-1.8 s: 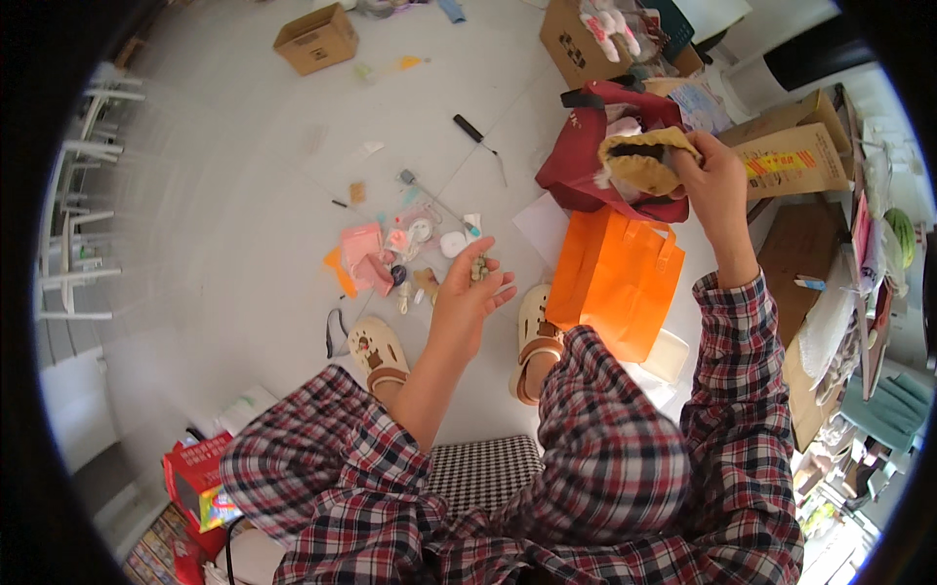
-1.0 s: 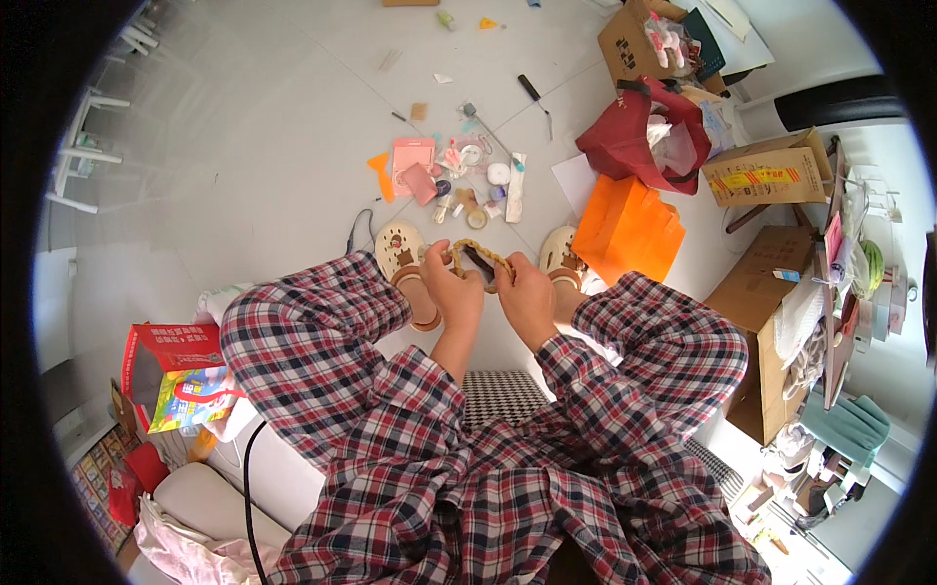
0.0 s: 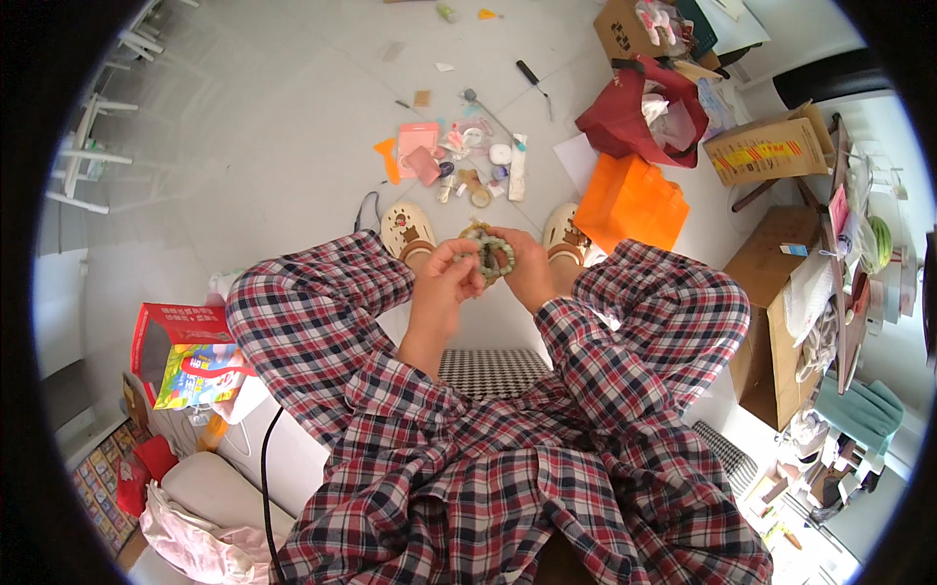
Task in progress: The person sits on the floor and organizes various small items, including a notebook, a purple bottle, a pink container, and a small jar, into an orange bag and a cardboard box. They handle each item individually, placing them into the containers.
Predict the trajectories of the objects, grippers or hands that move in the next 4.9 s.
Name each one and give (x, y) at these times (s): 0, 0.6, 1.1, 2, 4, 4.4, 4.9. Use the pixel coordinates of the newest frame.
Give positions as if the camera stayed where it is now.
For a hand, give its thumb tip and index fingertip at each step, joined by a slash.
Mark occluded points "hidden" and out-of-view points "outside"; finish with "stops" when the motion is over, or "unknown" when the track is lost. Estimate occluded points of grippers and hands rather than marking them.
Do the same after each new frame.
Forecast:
mustard yellow drawstring pouch: (485, 246) (476, 264) (477, 261) (475, 235) (342, 186) stops
green bead bracelet: (495, 257) (486, 281) (477, 262) (477, 239) (331, 193) stops
small clear jar: (496, 187) (496, 187) (496, 187) (496, 187) (427, 166) (424, 164) (424, 158)
left hand: (468, 257)/(474, 249) (481, 272)/(488, 269) (465, 261)/(469, 251) (467, 241)/(458, 244) (341, 195)/(333, 197) stops
right hand: (498, 253)/(492, 231) (484, 263)/(475, 242) (494, 252)/(485, 236) (489, 227)/(485, 221) (426, 182)/(434, 161) (424, 177)/(425, 157) (436, 161)/(419, 161)

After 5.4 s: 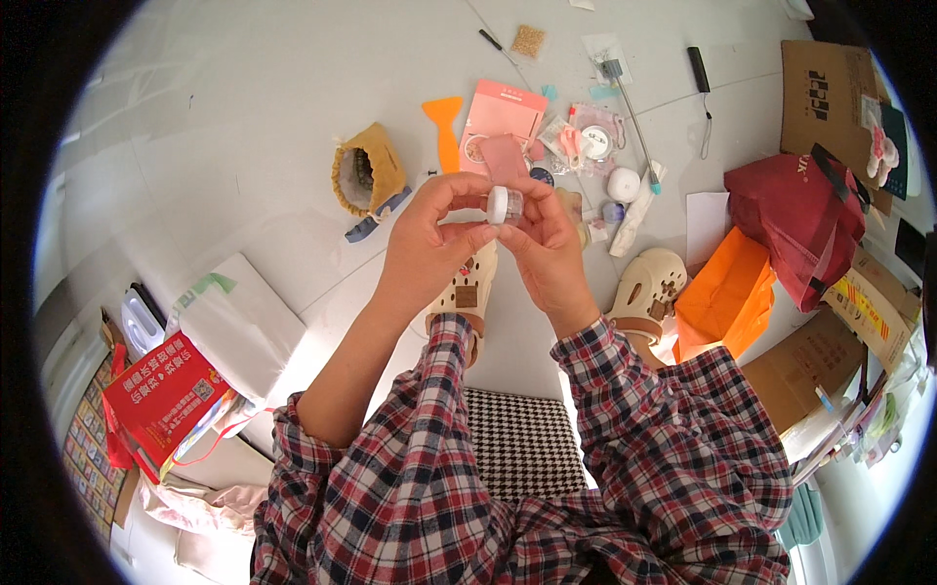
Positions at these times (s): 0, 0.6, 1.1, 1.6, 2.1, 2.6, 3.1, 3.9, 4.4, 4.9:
small clear jar: (511, 206) (495, 207) (486, 209) (491, 249) (492, 253) (480, 242) (463, 251) (478, 241) (471, 238) (477, 223)
white jar lid: (498, 205) (482, 201) (499, 211) (500, 251) (499, 254) (483, 240) (463, 248) (480, 238) (511, 237) (540, 220)
left hand: (482, 228)/(479, 187) (474, 220)/(478, 187) (490, 229)/(485, 185) (482, 243)/(503, 240) (475, 234)/(502, 247) (458, 206)/(487, 218) (453, 215)/(467, 225) (467, 198)/(483, 219) (463, 197)/(485, 226) (459, 181)/(495, 210)
right hand: (499, 229)/(509, 184) (484, 230)/(502, 192) (491, 235)/(498, 185) (491, 277)/(502, 225) (490, 285)/(499, 231) (451, 247)/(478, 214) (446, 258)/(465, 223) (486, 265)/(487, 218) (507, 260)/(504, 213) (531, 250)/(543, 195)

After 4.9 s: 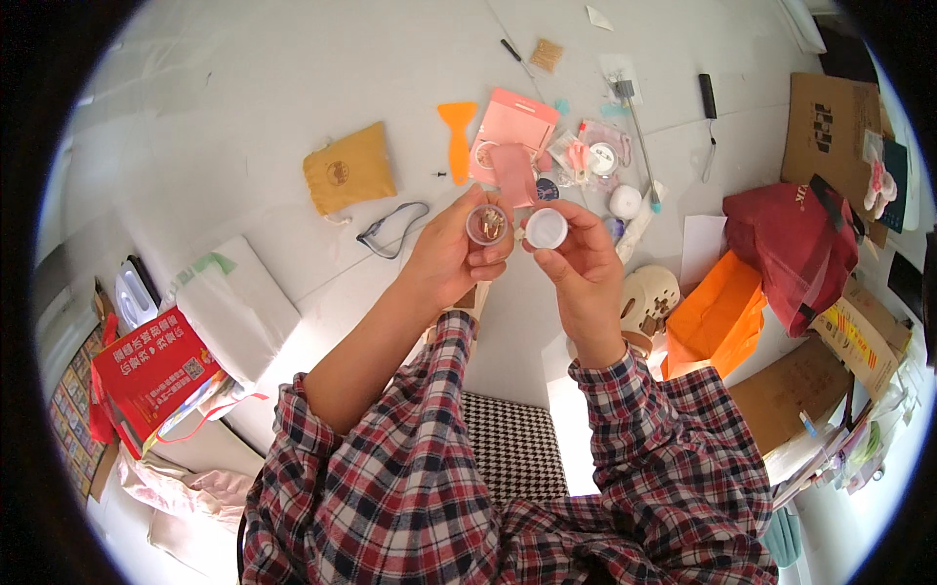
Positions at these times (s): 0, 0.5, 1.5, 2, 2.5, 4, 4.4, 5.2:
small clear jar: (486, 225) (495, 219) stops
white jar lid: (546, 228) (526, 250) (555, 253) (551, 242) hidden (552, 251) (547, 255) (547, 260)
small gold trinket: (490, 225) (498, 220) (501, 220) (507, 219) hidden (530, 216) (524, 218) (521, 221)
left hand: (471, 184)/(503, 215) (477, 180)/(509, 205) (476, 175)/(513, 206) (483, 179)/(522, 207) (484, 182)/(522, 211) (479, 182)/(509, 210) stops
right hand: (536, 256)/(551, 204) (518, 274)/(529, 225) (536, 271)/(548, 229) (523, 228)/(529, 218) (515, 231)/(515, 220) (546, 216)/(541, 220) (541, 218)/(532, 228) (533, 225)/(528, 230)

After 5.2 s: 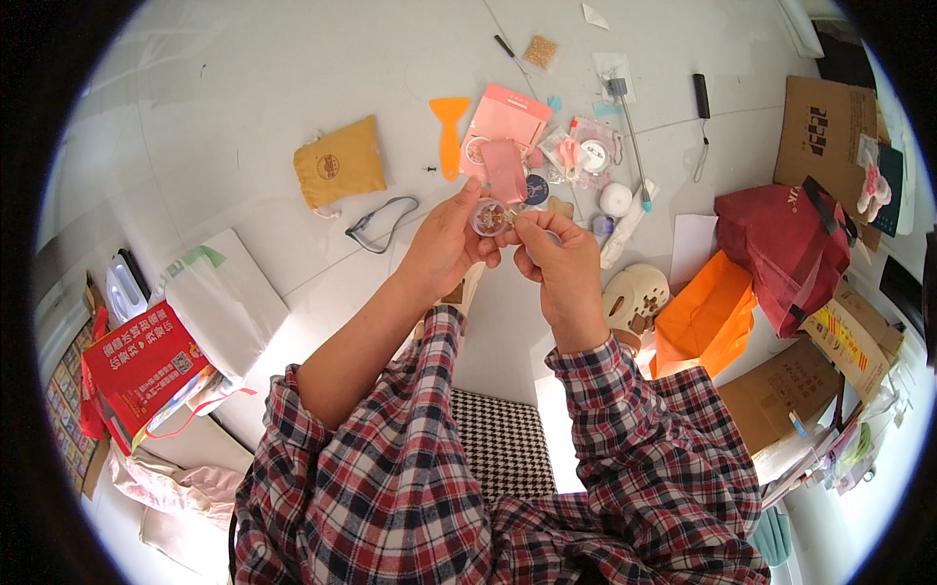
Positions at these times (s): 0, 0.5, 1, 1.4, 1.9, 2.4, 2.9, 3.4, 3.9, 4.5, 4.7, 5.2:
small clear jar: (489, 218) (485, 217) (486, 216) (488, 217) (494, 226) (503, 255) (506, 258) (499, 255) (484, 254) stops
white jar lid: (536, 255) (536, 259) (545, 261) (557, 247) (573, 228) (510, 254) (511, 258) (505, 257) (490, 253) stops
small gold trinket: (511, 216) (509, 225) (521, 225) (522, 216) (495, 229) hidden hidden hidden hidden hidden hidden hidden
left hand: (468, 177)/(500, 208) (466, 179)/(495, 207) (468, 178)/(497, 206) (471, 177)/(501, 210) (477, 187)/(510, 218) (491, 211)/(519, 236) (498, 228)/(518, 235) (495, 246)/(509, 242) (477, 242)/(487, 248) (474, 238)/(491, 239) stops
right hand: (523, 221)/(517, 225) (522, 227)/(510, 235) (538, 224)/(530, 232) (533, 223)/(529, 227) (547, 232)/(550, 207) (492, 273)/(508, 221) (499, 275)/(512, 231) (506, 276)/(510, 237) (487, 276)/(498, 235) (494, 266)/(504, 237) stops

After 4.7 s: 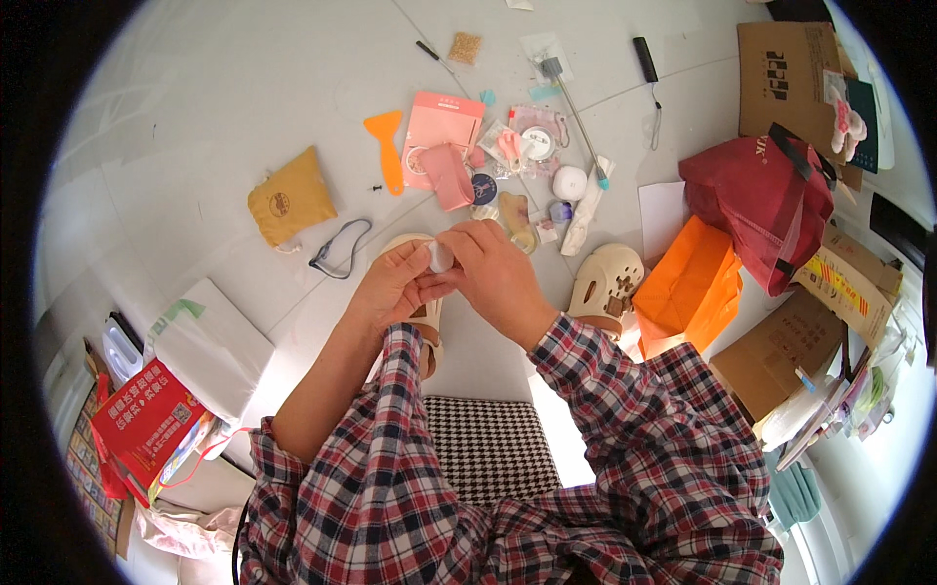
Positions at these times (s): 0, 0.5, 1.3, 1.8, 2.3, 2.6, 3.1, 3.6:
small clear jar: (433, 257) (433, 259) (411, 238) (424, 242) (438, 229) (435, 257) hidden hidden
white jar lid: (441, 256) (440, 257) (411, 245) (424, 249) (439, 233) (435, 261) hidden hidden
small pink clip: (508, 143) (508, 143) (526, 152) hidden hidden hidden hidden hidden
clear packet with blue letter M card: hidden hidden (509, 144) (509, 144) (476, 181) (467, 226) (491, 274) (495, 264)
left hand: (421, 247)/(441, 245) (422, 249)/(442, 244) (418, 208)/(421, 224) (438, 216)/(437, 225) (450, 204)/(451, 210) (458, 231)/(454, 239) (484, 277)/(474, 276) (480, 256)/(472, 241)
right hand: (449, 273)/(448, 239) (450, 275)/(444, 240) (519, 161)/(534, 141) (506, 160)/(533, 147) (491, 194)/(487, 199) (529, 219)/(531, 223) (536, 189)/(547, 166) (514, 181)/(522, 170)

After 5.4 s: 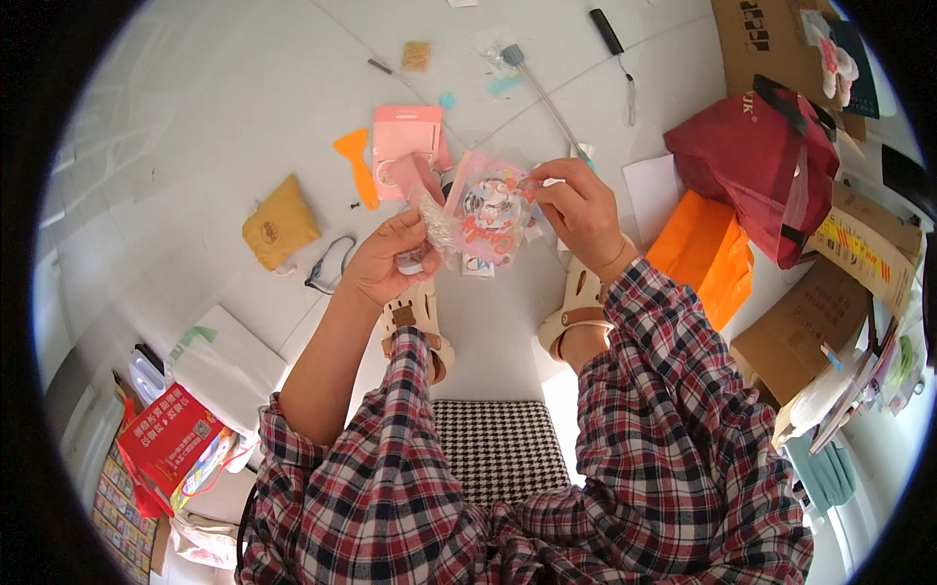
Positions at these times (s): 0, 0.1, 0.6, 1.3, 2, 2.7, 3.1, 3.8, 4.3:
small clear jar: (411, 260) (429, 260) (505, 239) (639, 207) (487, 228) (434, 252) (403, 239) (431, 238) (456, 238)
white jar lid: (411, 269) (429, 268) (507, 244) (645, 208) (487, 234) (436, 261) (404, 248) hidden hidden
small pink clip: hidden hidden hidden hidden (766, 225) (792, 215) (626, 186) (580, 193) (543, 200)
clear bag of silver beads: (435, 222) (470, 225) (560, 205) (817, 214) hidden hidden hidden hidden hidden
pink printed zip bag with white disc: (489, 208) (504, 207) (566, 182) (823, 211) hidden hidden hidden hidden hidden
white round case: (550, 179) (550, 179) (550, 179) (550, 179) (550, 179) (550, 179) (550, 179) (545, 168) (488, 192)
left hand: (419, 222)/(438, 219) (446, 225)/(454, 228) (535, 222)/(533, 207) (644, 180)/(648, 174) (507, 186)/(514, 195) (455, 214)/(461, 222) (417, 214)/(417, 218) (404, 212)/(398, 188) (485, 198)/(490, 199)
right hand: (535, 198)/(541, 193) (547, 190)/(552, 178) (559, 227)/(559, 210) (803, 216)/(801, 215) (804, 232)/(785, 196) (808, 213)/(801, 185) (621, 166)/(605, 152) (546, 195)/(549, 157) (505, 212)/(508, 191)

